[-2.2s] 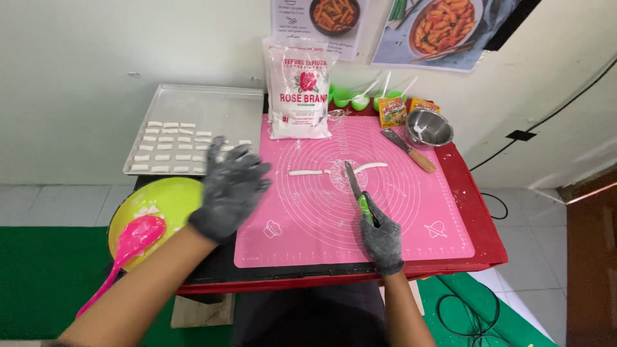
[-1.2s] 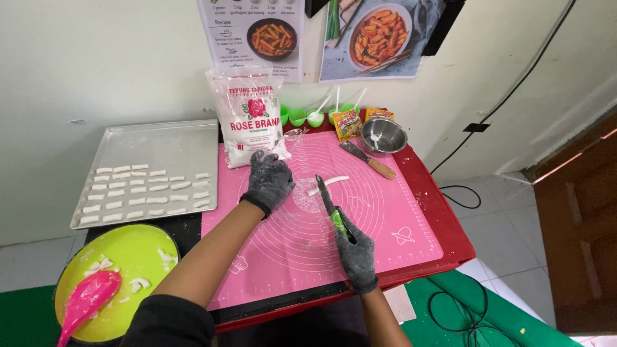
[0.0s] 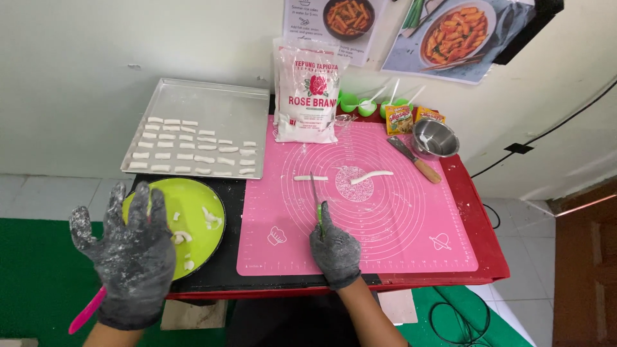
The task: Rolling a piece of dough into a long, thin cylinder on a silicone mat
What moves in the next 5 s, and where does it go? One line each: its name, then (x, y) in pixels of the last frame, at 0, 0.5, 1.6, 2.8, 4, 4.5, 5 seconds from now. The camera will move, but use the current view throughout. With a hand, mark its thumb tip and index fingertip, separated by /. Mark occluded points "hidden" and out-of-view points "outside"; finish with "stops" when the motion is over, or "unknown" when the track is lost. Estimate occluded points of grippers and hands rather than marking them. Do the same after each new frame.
left hand: (155, 212)/(155, 187) (270, 155)/(279, 115) (268, 155)/(270, 137) (272, 155)/(270, 139) (306, 178)/(303, 159) (325, 179)/(321, 170) (328, 175)/(322, 173)

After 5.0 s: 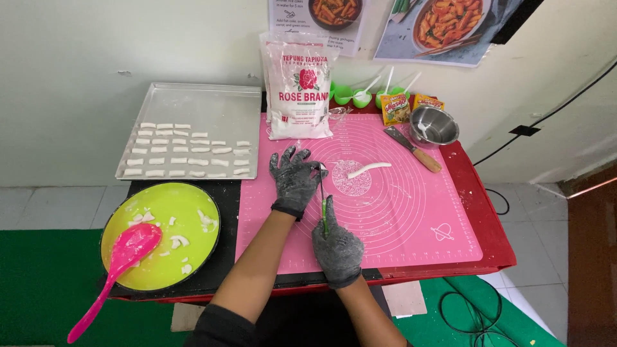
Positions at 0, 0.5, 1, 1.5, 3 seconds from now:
green-handled knife: (323, 200) (330, 195) (334, 213) (331, 222) (331, 222)
short white dough piece: hidden (315, 157) (309, 151) (339, 178) (343, 183)
left hand: (324, 172)/(319, 169) (318, 162)/(314, 160) (312, 155)/(316, 151) (343, 182)/(344, 174) (327, 167)/(332, 156)
right hand: (314, 224)/(324, 213) (328, 223)/(336, 201) (333, 232)/(344, 208) (372, 177)/(349, 171) (354, 176)/(343, 175)

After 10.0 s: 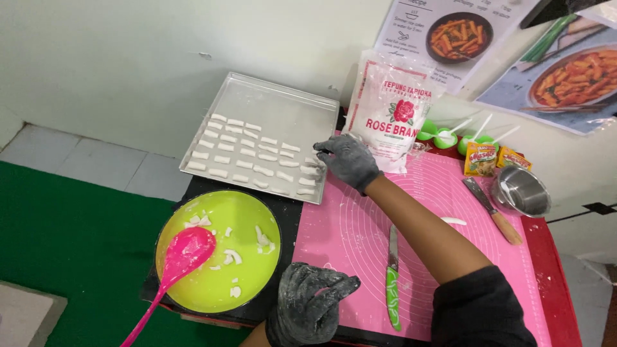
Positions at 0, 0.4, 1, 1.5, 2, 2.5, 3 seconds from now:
right hand: (318, 154)/(317, 148) (308, 153)/(311, 152) (312, 153)/(312, 154) (312, 153)/(314, 154) (316, 141)/(312, 140) (321, 143)/(317, 146) (458, 192)/(445, 184)

